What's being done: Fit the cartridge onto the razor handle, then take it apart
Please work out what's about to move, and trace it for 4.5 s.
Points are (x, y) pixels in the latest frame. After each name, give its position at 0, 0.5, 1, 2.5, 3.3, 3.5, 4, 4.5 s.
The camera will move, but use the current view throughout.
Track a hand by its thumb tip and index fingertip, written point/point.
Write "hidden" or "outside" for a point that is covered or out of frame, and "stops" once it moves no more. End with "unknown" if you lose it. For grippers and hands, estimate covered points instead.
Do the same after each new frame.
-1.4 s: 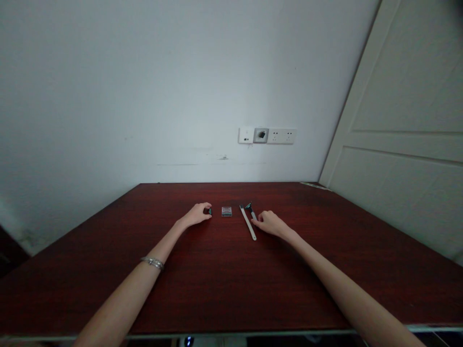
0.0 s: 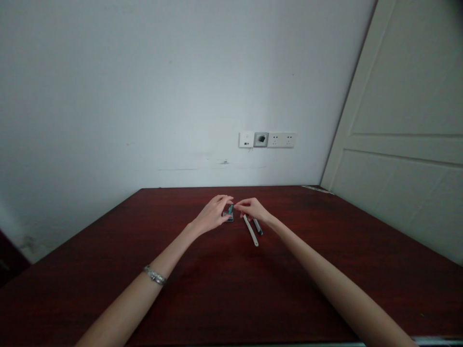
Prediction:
teal razor cartridge: (231, 209) (232, 212) (235, 200) (231, 213) (228, 216) (228, 216) (229, 215) hidden
left hand: (231, 215)/(235, 203) (231, 218)/(238, 205) (233, 204)/(232, 202) (225, 222)/(224, 205) (226, 223)/(227, 206) (227, 223)/(226, 207) (229, 223)/(227, 207) (214, 206)/(215, 199)
right hand: (235, 207)/(233, 209) (236, 208)/(235, 210) (240, 198)/(238, 199) (235, 215)/(233, 214) (233, 216)/(230, 215) (232, 216)/(230, 216) (233, 215)/(231, 212) (229, 223)/(227, 212)

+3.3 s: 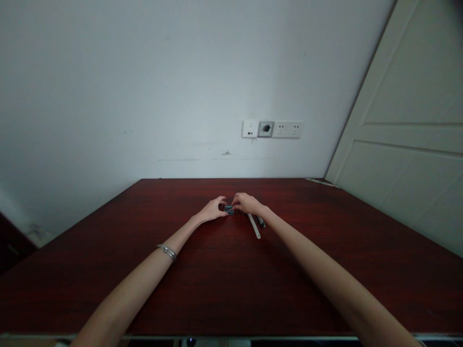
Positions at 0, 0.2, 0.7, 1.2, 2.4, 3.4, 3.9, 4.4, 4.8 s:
gray and teal razor handle: (260, 220) (260, 220) (260, 220) (260, 220) (260, 220) (263, 211) (268, 209) (319, 208) (313, 208)
clear plastic cartridge case: (229, 210) (229, 210) (230, 209) (228, 208) (296, 205) stops
left hand: (227, 215)/(228, 198) (228, 214)/(228, 198) (230, 215)/(228, 198) (215, 197)/(216, 190) (232, 201)/(234, 201) (245, 211)/(242, 217) (248, 213)/(244, 218) (241, 208)/(238, 214) (237, 207)/(234, 212)
right hand: (234, 208)/(232, 206) (233, 208)/(231, 207) (234, 207)/(232, 204) (230, 215)/(228, 203) (303, 210)/(297, 201) (259, 214)/(263, 212) (267, 211)/(270, 213) (318, 211)/(322, 214) (312, 210)/(319, 215)

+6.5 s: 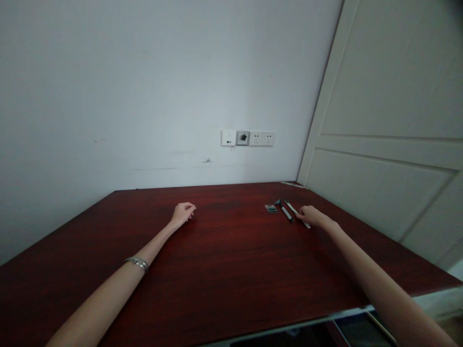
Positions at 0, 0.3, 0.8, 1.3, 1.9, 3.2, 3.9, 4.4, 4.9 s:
gray and teal razor handle: (285, 211) (285, 211) (285, 211) (285, 211) (285, 211) (285, 211) (285, 209) (284, 208) (269, 201)
clear plastic cartridge case: (271, 208) (271, 208) (271, 208) (271, 208) (271, 208) (271, 208) (272, 207) (255, 206) (223, 212)
left hand: (195, 208)/(196, 210) (194, 208)/(195, 210) (183, 210)/(185, 212) (188, 217)/(190, 215) (191, 221)/(191, 217) (246, 209)/(247, 204) (273, 213)/(269, 202) (257, 211)/(254, 199) (222, 219)/(221, 204)
right hand: (295, 214)/(301, 220) (293, 214)/(301, 220) (265, 203)/(272, 206) (222, 219)/(223, 214) (224, 222)/(223, 217) (293, 210)/(294, 212) (285, 214)/(289, 213) (287, 214)/(289, 213) (271, 207)/(272, 208)

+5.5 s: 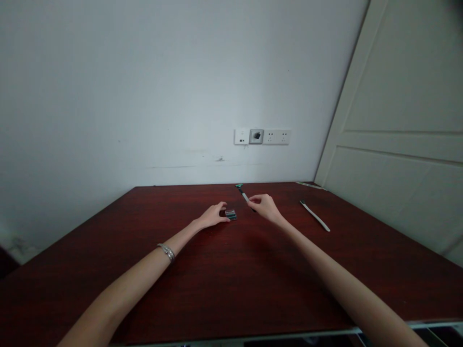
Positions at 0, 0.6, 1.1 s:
left hand: (230, 222)/(229, 205) (230, 223)/(228, 205) (230, 211)/(229, 198)

